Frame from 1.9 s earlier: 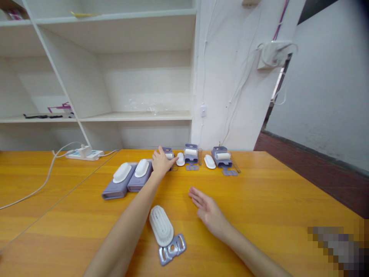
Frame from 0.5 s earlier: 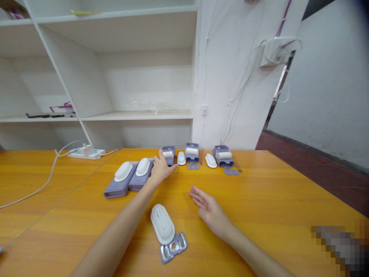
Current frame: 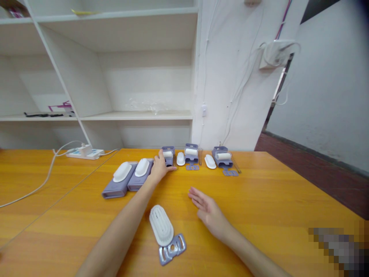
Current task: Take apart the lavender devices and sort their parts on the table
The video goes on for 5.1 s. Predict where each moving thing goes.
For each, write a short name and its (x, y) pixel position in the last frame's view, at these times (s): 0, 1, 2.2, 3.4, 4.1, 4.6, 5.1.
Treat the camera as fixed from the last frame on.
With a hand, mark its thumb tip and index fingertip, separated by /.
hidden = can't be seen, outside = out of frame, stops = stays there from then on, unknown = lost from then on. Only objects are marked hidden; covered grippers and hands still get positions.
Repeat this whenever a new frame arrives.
white oval brush: (161, 225) (161, 225) (148, 195) (154, 160) stops
lavender slotted plate: (172, 249) (172, 249) (198, 192) (197, 191) (183, 188) (162, 170) (162, 170)
lavender device with white brush: (120, 181) (119, 180) (93, 185) stops
lavender device body: (140, 177) (137, 175) (117, 181) (117, 181) (117, 181) (117, 181) (119, 176)
white oval brush: (142, 167) (141, 167) (118, 171) (118, 171) (118, 171) (118, 171) (122, 166)
left hand: (175, 167)/(162, 151) (170, 161)/(158, 149) (149, 203)/(153, 190) (151, 164)/(151, 160) (190, 219)/(195, 198) (173, 186)/(171, 175) (132, 171)/(124, 162)
right hand: (199, 216)/(190, 189) (188, 230)/(181, 221) (203, 204)/(197, 194) (204, 204)/(198, 190) (193, 210)/(189, 191) stops

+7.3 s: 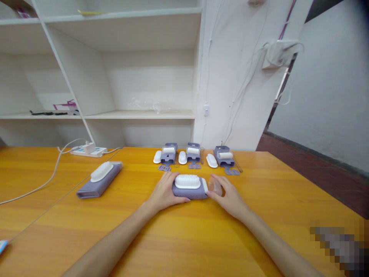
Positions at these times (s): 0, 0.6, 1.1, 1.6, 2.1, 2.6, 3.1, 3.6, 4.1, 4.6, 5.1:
lavender device body: (190, 190) (190, 195) (187, 199) (184, 194) (186, 193) (185, 191) (186, 191) (186, 190) (188, 194) (189, 197) (190, 204)
white oval brush: (187, 182) (189, 186) (186, 193) (183, 185) (185, 188) (184, 185) (184, 185) (184, 183) (187, 185) (187, 187) (187, 191)
white lint roller: (205, 185) (210, 195) (206, 202) (207, 194) (209, 194) (217, 185) (217, 185) (212, 183) stops
left hand: (188, 201)/(182, 175) (187, 207)/(183, 178) (182, 211)/(181, 179) (182, 207)/(178, 176) (182, 205)/(179, 176) (183, 202)/(178, 174) (184, 203)/(178, 175) (184, 202)/(177, 173) (186, 204)/(182, 179) (192, 202)/(182, 174) (196, 200)/(182, 172)
right hand: (209, 191)/(212, 175) (201, 206)/(207, 188) (200, 214)/(207, 200) (201, 206)/(211, 194) (210, 185)/(213, 186) (218, 188)/(213, 179) (216, 186)/(214, 179) (214, 189)/(208, 180) (195, 207)/(197, 180) (195, 216)/(196, 183) (194, 218)/(193, 186)

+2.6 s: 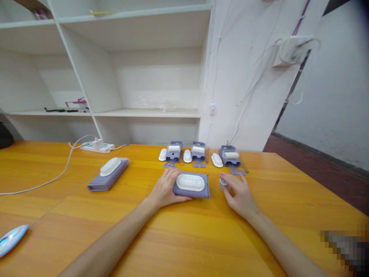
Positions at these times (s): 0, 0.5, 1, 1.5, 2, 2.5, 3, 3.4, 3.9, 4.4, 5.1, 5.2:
lavender device body: (191, 188) (192, 188) (192, 187) (194, 191) (195, 194) (196, 201) (197, 199) (198, 198) (197, 198) (191, 206) (193, 201) (192, 201)
white oval brush: (190, 182) (190, 182) (190, 180) (193, 182) (193, 185) (193, 188) (194, 186) (195, 185) (194, 185) (194, 198) (189, 197) (188, 198)
left hand: (188, 199)/(184, 171) (189, 200)/(184, 172) (189, 199)/(183, 170) (191, 201)/(188, 176) (198, 199)/(187, 171) (201, 197)/(188, 170) (203, 200)/(190, 173) (204, 196)/(192, 179) (202, 197)/(188, 168) (196, 180)/(198, 172) (193, 219)/(184, 191) (190, 220)/(183, 191)
right hand: (224, 186)/(219, 177) (222, 184)/(220, 178) (219, 188)/(214, 179) (201, 205)/(202, 178) (201, 213)/(202, 181) (199, 215)/(199, 183) (199, 213)/(202, 179) (197, 206)/(205, 176) (197, 209)/(202, 179) (193, 213)/(197, 181) (195, 213)/(196, 187) (196, 215)/(196, 187)

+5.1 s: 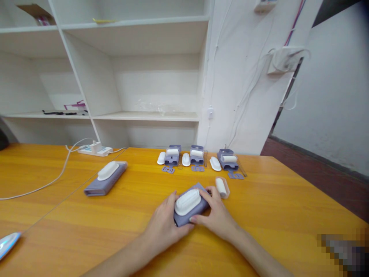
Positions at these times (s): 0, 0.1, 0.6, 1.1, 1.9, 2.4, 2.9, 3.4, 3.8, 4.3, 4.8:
lavender device body: (192, 206) (191, 207) (191, 213) (193, 213) (189, 216) (186, 211) (186, 211) (191, 216) (189, 216) (192, 207) (187, 208)
left hand: (192, 225)/(183, 196) (188, 226)/(182, 196) (185, 229)/(183, 201) (187, 229)/(184, 199) (186, 230)/(178, 203) (189, 222)/(173, 204) (188, 230)/(186, 185) (194, 229)/(195, 188) (193, 221)/(191, 186) (191, 208)/(185, 189) (185, 214)/(196, 195)
right hand: (193, 219)/(195, 191) (195, 221)/(195, 192) (197, 212)/(193, 196) (194, 214)/(193, 196) (195, 230)/(190, 198) (196, 216)/(193, 194) (193, 228)/(192, 192) (185, 236)/(191, 193) (184, 245)/(191, 194) (199, 219)/(202, 186) (202, 221)/(202, 185)

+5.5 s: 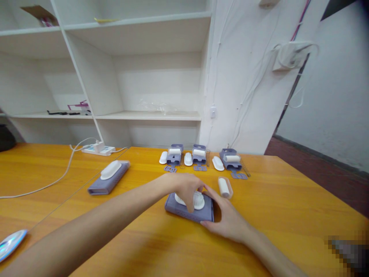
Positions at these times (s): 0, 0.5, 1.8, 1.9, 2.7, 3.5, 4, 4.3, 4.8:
lavender device body: (189, 208) (188, 208) (195, 172) (193, 171) (196, 182) (194, 184) (175, 162) (159, 154) (183, 181)
white oval brush: (192, 199) (192, 191) (150, 182) stops
lavender roller holder end piece: hidden hidden hidden hidden (202, 203) (203, 202) (202, 205) (211, 198) (220, 190)
lavender slotted plate: hidden hidden hidden hidden hidden hidden hidden (180, 167) (212, 151)
metal coil spring: hidden hidden hidden hidden hidden hidden (192, 189) (194, 179) (216, 171)
left hand: (192, 213)/(200, 197) (189, 203)/(197, 185) (198, 179)/(184, 165) (196, 172)/(184, 169) (197, 182)/(191, 178) (196, 177)/(194, 176) (178, 161)/(178, 161) (160, 150)/(159, 150) (189, 178)/(185, 177)
right hand: (206, 221)/(203, 185) (206, 223)/(204, 186) (211, 200)/(220, 177) (205, 203)/(218, 179) (198, 201)/(196, 191) (202, 199)/(204, 203) (200, 206)/(202, 197) (209, 200)/(213, 191) (217, 190)/(222, 182)

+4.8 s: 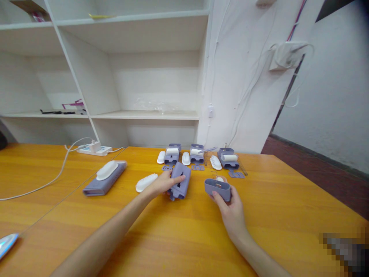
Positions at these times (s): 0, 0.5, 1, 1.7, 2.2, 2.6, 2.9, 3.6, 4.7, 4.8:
lavender device body: (180, 181) (183, 185) (185, 181) (188, 178) stops
lavender roller holder end piece: (218, 189) (215, 191) (213, 193) (206, 195) (204, 193) (202, 195) (203, 190) (206, 183) stops
lavender slotted plate: (210, 150) (198, 152) (182, 171) (188, 163) (170, 131) (206, 165) (211, 174) (206, 198) stops
metal coil spring: (214, 171) (208, 172) (198, 184) (196, 177) (171, 143) (196, 168) (203, 177) (197, 198) (166, 198) (165, 196)
left hand: (187, 178)/(183, 177) (183, 181)/(178, 178) (188, 193)/(190, 168) (207, 188)/(204, 182) (175, 153)/(175, 149) (195, 173)/(192, 173) (201, 182)/(197, 184) (195, 202)/(204, 192) (190, 186)/(193, 195) (188, 179)/(191, 184)
right hand: (215, 190)/(220, 181) (212, 191)/(218, 179) (211, 195)/(216, 182) (204, 194)/(207, 187) (206, 198)/(207, 183) (204, 198)/(207, 190) (205, 193)/(206, 181) (209, 190)/(201, 193) (210, 204)/(201, 186) (210, 205)/(202, 184)

